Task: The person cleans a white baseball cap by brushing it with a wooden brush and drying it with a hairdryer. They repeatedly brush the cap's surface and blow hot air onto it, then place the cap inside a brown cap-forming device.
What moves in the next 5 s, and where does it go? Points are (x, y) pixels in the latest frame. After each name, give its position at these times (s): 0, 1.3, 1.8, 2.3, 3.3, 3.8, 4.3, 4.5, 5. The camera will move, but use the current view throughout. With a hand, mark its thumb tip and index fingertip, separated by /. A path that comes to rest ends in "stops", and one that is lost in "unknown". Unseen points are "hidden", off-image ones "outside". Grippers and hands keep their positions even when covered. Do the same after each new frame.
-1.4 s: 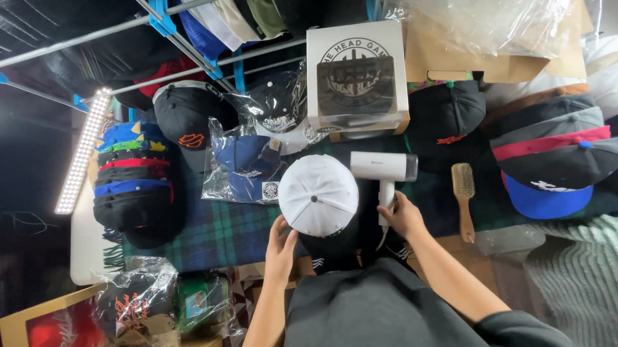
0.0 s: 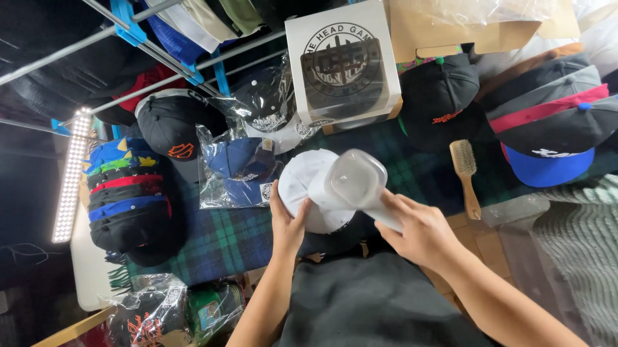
white handheld hairdryer: (351, 185) (324, 150) (363, 131) (392, 172) (258, 149) (265, 131) (244, 170) (243, 192) (238, 202)
left hand: (309, 200)/(274, 180) (309, 201)/(274, 182) (309, 201)/(275, 182) (305, 202)/(273, 184) (254, 190)/(236, 156) (247, 161)/(251, 142) (236, 201)/(237, 183) (246, 222)/(244, 205) (244, 233)/(238, 218)
right hand: (377, 222)/(378, 189) (360, 178)/(353, 142) (383, 176)/(385, 146) (404, 215)/(402, 184) (317, 182)/(310, 158) (317, 178)/(313, 159) stops

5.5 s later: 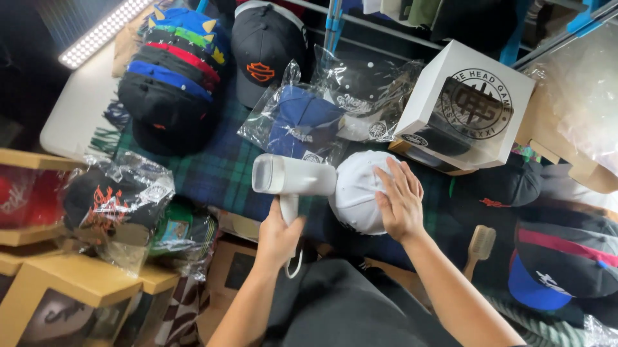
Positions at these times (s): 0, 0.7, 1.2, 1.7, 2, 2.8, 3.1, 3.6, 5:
white handheld hairdryer: (293, 179) (368, 174) (303, 206) (303, 232) (312, 246) (377, 277) (401, 274) (314, 249) (394, 143)
white baseball cap with black brim: (365, 196) (379, 210) (376, 205) (375, 206) (373, 206) (374, 208) (371, 208) (373, 208) (380, 206)
left hand: (302, 215)/(278, 195) (374, 232)/(343, 189) (333, 240)/(296, 224) (330, 259)/(298, 250) (340, 274)/(306, 264) (360, 302)/(359, 279) (375, 296)/(380, 273) (341, 276)/(329, 267) (380, 197)/(368, 150)
right hand: (379, 190)/(376, 169) (389, 174)/(381, 159) (391, 174)/(381, 160) (390, 174)/(381, 159) (390, 175)/(381, 160) (390, 174)/(381, 159) (390, 175)/(381, 160) (389, 175)/(382, 160) (394, 174)/(394, 153)

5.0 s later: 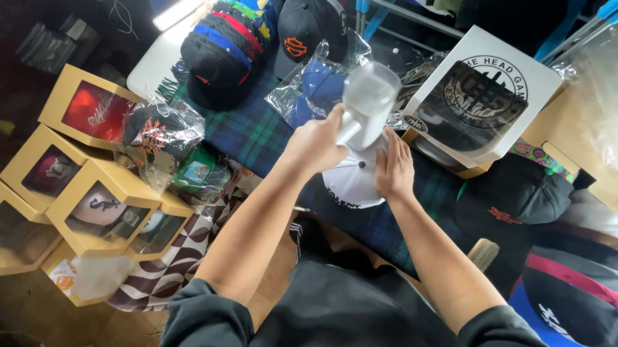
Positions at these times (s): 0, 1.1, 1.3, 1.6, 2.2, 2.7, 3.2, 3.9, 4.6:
white handheld hairdryer: (367, 106) (294, 202) (294, 211) (302, 226) (379, 229) (375, 230) (337, 239) (345, 252) (343, 247)
white baseball cap with black brim: (354, 173) (355, 171) (353, 173) (352, 171) (360, 162) (368, 164) (369, 159) (369, 168) (369, 168)
left hand: (343, 154)/(345, 111) (312, 236)/(305, 234) (314, 243)/(304, 235) (316, 259)/(307, 258) (354, 264)/(355, 220) (376, 152)/(387, 145) (373, 148)/(390, 141) stops
right hand: (380, 151)/(385, 131) (384, 152)/(380, 135) (384, 153)/(380, 136) (384, 152)/(381, 133) (358, 248)/(381, 215) (371, 240)/(392, 232) (343, 247)/(349, 252) (330, 246)/(327, 244) (325, 239)/(321, 242)

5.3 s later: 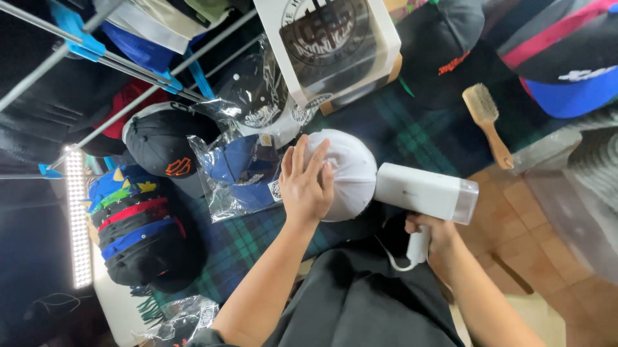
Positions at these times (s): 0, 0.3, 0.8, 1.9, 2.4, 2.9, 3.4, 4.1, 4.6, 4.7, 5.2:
white handheld hairdryer: (425, 197) (428, 177) (404, 116) (249, 180) (410, 132) (404, 126) (394, 121) stops
wooden brush: (487, 121) (487, 121) (487, 121) (487, 121) (487, 121) (487, 121) (488, 114) (323, 141) (368, 137) (387, 155) (392, 187)
white baseball cap with black brim: (337, 178) (333, 176) (333, 172) (327, 187) (319, 185) (328, 179) (331, 172) (330, 183) stops
left hand: (325, 163)/(327, 142) (327, 163)/(318, 139) (286, 155)/(292, 145) (249, 188)/(263, 162) (295, 183)/(289, 163) (299, 180)/(292, 163) (297, 178)/(295, 161) (304, 213)/(312, 201) (327, 220)/(314, 208) (333, 218)/(319, 208) (335, 218)/(331, 214)
right hand: (397, 213)/(406, 217) (411, 200)/(411, 200) (411, 152)/(422, 143) (293, 187)/(285, 165) (408, 164)/(415, 160) (399, 143)/(403, 144) (488, 145)/(500, 121) (372, 148)/(354, 137) (393, 144)/(385, 137) (414, 157)/(406, 150) (413, 207)/(405, 187)

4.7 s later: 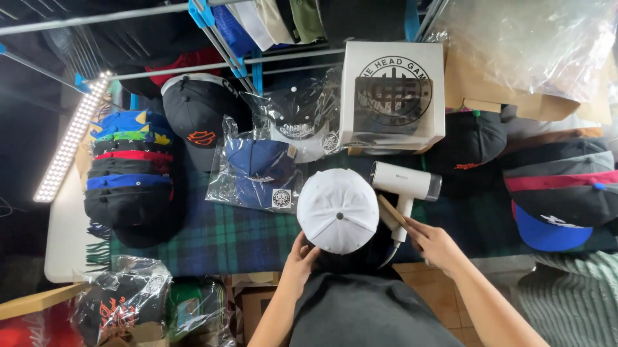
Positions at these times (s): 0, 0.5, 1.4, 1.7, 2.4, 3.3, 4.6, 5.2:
wooden brush: (396, 215) (387, 244) (341, 171) (302, 260) (296, 176) (377, 252) (369, 224) (299, 257)
white baseball cap with black brim: (338, 216) (338, 215) (321, 219) (321, 219) (321, 219) (329, 215) (330, 217) (334, 214)
left hand: (320, 246)/(309, 231) (323, 246)/(319, 240) (309, 252)/(310, 243) (306, 260)/(309, 244) (307, 260)/(310, 244) (302, 236)/(321, 240) (303, 237)/(318, 244) (284, 238)/(315, 245)
right hand: (410, 225)/(405, 216) (392, 265)/(391, 245) (371, 190)/(360, 181) (317, 226)/(316, 229) (311, 171)/(312, 167) (382, 273)/(388, 256) (378, 251)/(375, 235) (320, 274)/(311, 264)

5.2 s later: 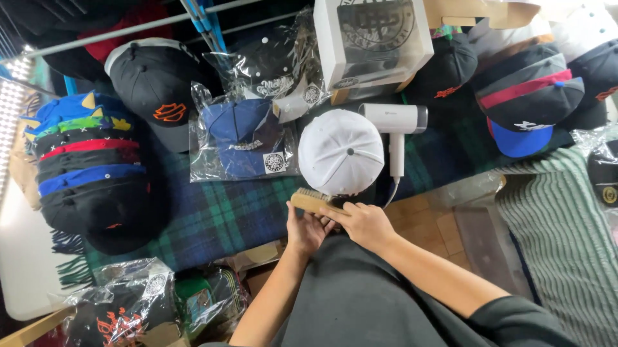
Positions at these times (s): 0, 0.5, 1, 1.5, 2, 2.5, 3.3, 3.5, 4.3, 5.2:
wooden brush: (319, 205) (407, 201) (387, 199) (351, 185) (396, 157) (354, 223) (375, 178) (356, 147) (408, 205) (464, 149)
white baseball cap with black brim: (341, 158) (344, 160) (343, 161) (344, 160) (341, 160) (344, 159) (344, 157) (344, 158) (343, 159) (354, 152)
left hand: (287, 203)/(320, 203) (314, 201)/(317, 210) (317, 206)/(319, 209) (318, 208)/(320, 210) (318, 206)/(320, 209) (296, 200)/(314, 209) (302, 197)/(315, 208) (315, 203)/(319, 214) (319, 206)/(313, 201) (304, 147)/(312, 149)
right hand: (340, 220)/(329, 214) (407, 229)/(417, 203) (383, 228)/(393, 198) (386, 189)/(364, 178) (392, 188)/(399, 160) (374, 236)/(357, 224) (387, 200)/(384, 185) (383, 168)/(372, 153) (424, 220)/(415, 211) (398, 170)/(372, 163)

